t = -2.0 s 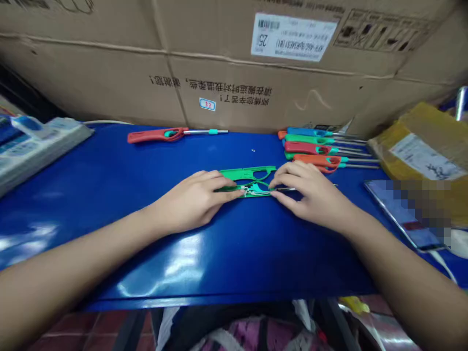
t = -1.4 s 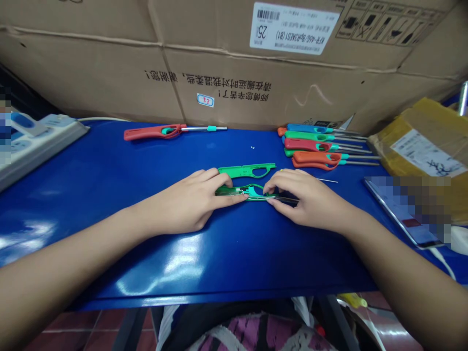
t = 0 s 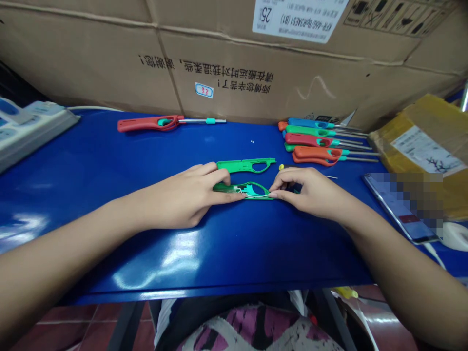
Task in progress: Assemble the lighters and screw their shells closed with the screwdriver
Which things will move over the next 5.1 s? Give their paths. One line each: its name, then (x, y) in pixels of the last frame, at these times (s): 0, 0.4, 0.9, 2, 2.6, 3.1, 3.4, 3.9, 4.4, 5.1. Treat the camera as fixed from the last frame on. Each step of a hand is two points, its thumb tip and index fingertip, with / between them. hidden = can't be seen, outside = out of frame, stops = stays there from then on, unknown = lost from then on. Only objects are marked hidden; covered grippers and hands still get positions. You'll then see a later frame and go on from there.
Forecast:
green lighter shell cover: (246, 166) (246, 166) (246, 166) (245, 173) (249, 173) (245, 180) (244, 187) (243, 191) stops
left hand: (213, 199)/(248, 196) (213, 200)/(247, 197) (214, 199)/(248, 197) (224, 174)/(233, 169) (227, 183)/(240, 163) (219, 191)/(231, 174) (221, 198)/(232, 185) (222, 200)/(234, 183) (223, 201)/(226, 183) (222, 202)/(228, 187)
right hand: (270, 192)/(272, 196) (271, 193)/(274, 197) (267, 194)/(269, 197) (268, 178)/(270, 179) (273, 166)/(270, 166) (295, 169)/(292, 175) (286, 172)/(284, 167) (276, 197)/(280, 197) (275, 197)/(284, 203) (275, 197)/(278, 198)

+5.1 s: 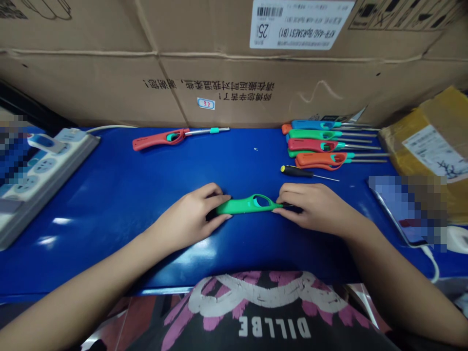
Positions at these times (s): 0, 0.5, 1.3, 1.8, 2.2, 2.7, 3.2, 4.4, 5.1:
green lighter shell cover: (247, 204) (245, 203) (246, 201) (247, 202) (249, 201) (248, 201) (258, 186) (264, 184) (264, 184)
left hand: (230, 215)/(234, 200) (228, 216)/(234, 199) (233, 213)/(235, 207) (235, 213)/(238, 207) (236, 214)/(241, 195) (235, 212)/(238, 199) (235, 213)/(238, 179) (229, 219)/(259, 209) (226, 218)/(260, 209)
right hand: (277, 208)/(280, 208) (273, 209)/(277, 206) (278, 204)/(278, 203) (269, 207)/(268, 202) (266, 208)/(269, 204) (266, 209)/(266, 204) (276, 194)/(277, 191) (277, 212)/(270, 209) (277, 212)/(270, 210)

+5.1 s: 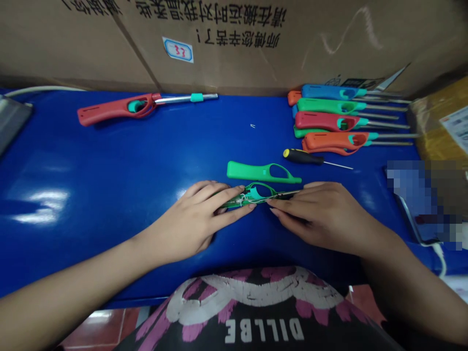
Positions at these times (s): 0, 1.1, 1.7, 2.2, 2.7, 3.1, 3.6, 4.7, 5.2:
left hand: (212, 217)/(254, 206) (216, 216)/(252, 203) (213, 215)/(248, 203) (213, 215)/(247, 205) (228, 214)/(246, 205) (249, 210)/(243, 210) (251, 206)/(244, 207) (231, 213)/(244, 185) (220, 201)/(229, 180)
right hand: (276, 212)/(268, 208) (278, 206)/(272, 202) (273, 208)/(271, 205) (272, 209)/(268, 207) (269, 205)/(271, 209) (268, 207)/(271, 212) (269, 206)/(272, 212) (271, 195)/(269, 201) (284, 184)/(282, 179)

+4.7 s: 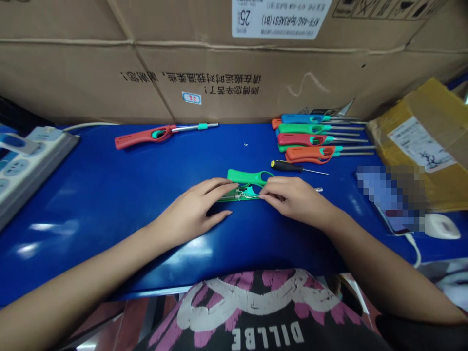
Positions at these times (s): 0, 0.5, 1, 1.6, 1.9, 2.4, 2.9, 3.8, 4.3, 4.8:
green lighter body with metal nozzle: (248, 194) (244, 192) (246, 195) (244, 198) (246, 200) (248, 198) (250, 197) (247, 199) (246, 198) (244, 203)
green lighter shell cover: (252, 177) (253, 176) (257, 176) (247, 182) (242, 196) (244, 194) (246, 194) (244, 197) (243, 195) (242, 200)
left hand: (231, 210)/(240, 187) (222, 201)/(229, 184) (226, 205)/(233, 189) (226, 202)/(216, 165) (228, 210)/(235, 189) (228, 206)/(235, 187) (231, 205)/(234, 189) (229, 209)/(233, 200) (232, 195)/(223, 215) (234, 212)/(244, 197)
right hand: (262, 196)/(262, 202) (272, 187)/(271, 183) (276, 184)/(275, 183) (271, 191)/(269, 189) (266, 201)/(265, 199) (267, 201)/(257, 186) (268, 200)/(259, 187) (265, 200)/(261, 195) (259, 209)/(249, 182) (259, 211)/(245, 192)

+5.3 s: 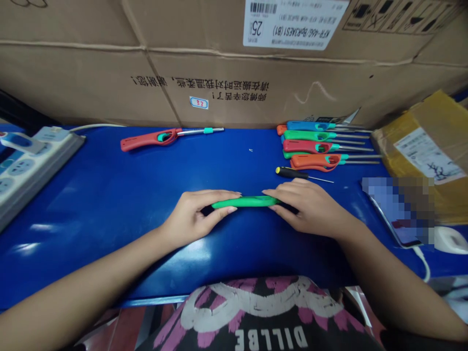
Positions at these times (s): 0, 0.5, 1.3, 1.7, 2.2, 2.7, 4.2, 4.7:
green lighter body with metal nozzle: (247, 203) (240, 197) (230, 195) (235, 199) (239, 201) (240, 207) (248, 201) (251, 204)
green lighter shell cover: (244, 201) (237, 194) (225, 194) (230, 198) (234, 200) (235, 206) (244, 204) (246, 206)
left hand: (235, 212)/(243, 198) (225, 201)/(231, 192) (224, 200)/(225, 194) (228, 204)/(229, 198) (232, 204)/(232, 201) (234, 212)/(236, 207) (232, 211)/(237, 194) (229, 210)/(231, 196)
right hand: (270, 207)/(262, 195) (274, 202)/(271, 198) (282, 199)/(280, 185) (275, 201)/(272, 198) (270, 206)/(266, 201) (271, 206)/(267, 202) (284, 195)/(283, 196) (286, 179)/(284, 167)

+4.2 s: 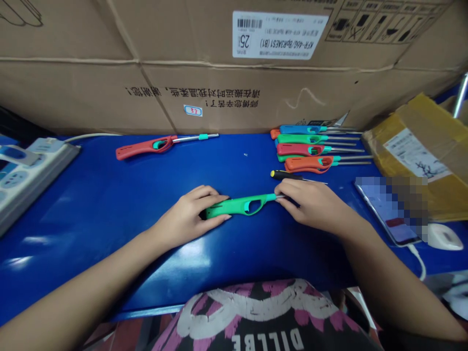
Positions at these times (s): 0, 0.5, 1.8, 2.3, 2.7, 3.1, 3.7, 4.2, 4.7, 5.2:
green lighter body with metal nozzle: (244, 206) (247, 208) (252, 215) (255, 214) (260, 214) (259, 216) stops
green lighter shell cover: (240, 209) (242, 211) (247, 218) (250, 218) stops
black and yellow screwdriver: (292, 176) (287, 176) (259, 187) (261, 181) (282, 169) (280, 183) (259, 192) (255, 199) (225, 222) (208, 226)
tiny silver screw: (246, 153) (246, 153) (246, 153) (244, 154) (240, 163) (231, 198) (223, 207) (224, 212) hidden hidden
left hand: (228, 216)/(232, 199) (225, 216)/(227, 201) (226, 223)/(237, 207) (229, 226)/(239, 208) (231, 228)/(241, 208) (229, 213)/(232, 194) (227, 213)/(230, 210) (227, 216)/(234, 216) (237, 235)/(241, 204) (234, 229)/(240, 207)
right hand: (279, 198)/(279, 199) (281, 182)/(279, 171) (267, 198)/(250, 188) (266, 194)/(250, 180) (284, 177)/(278, 163) (319, 160)/(303, 166) (306, 172)/(289, 178) (298, 183)/(286, 184) (281, 211)/(274, 199) (260, 216)/(258, 201)

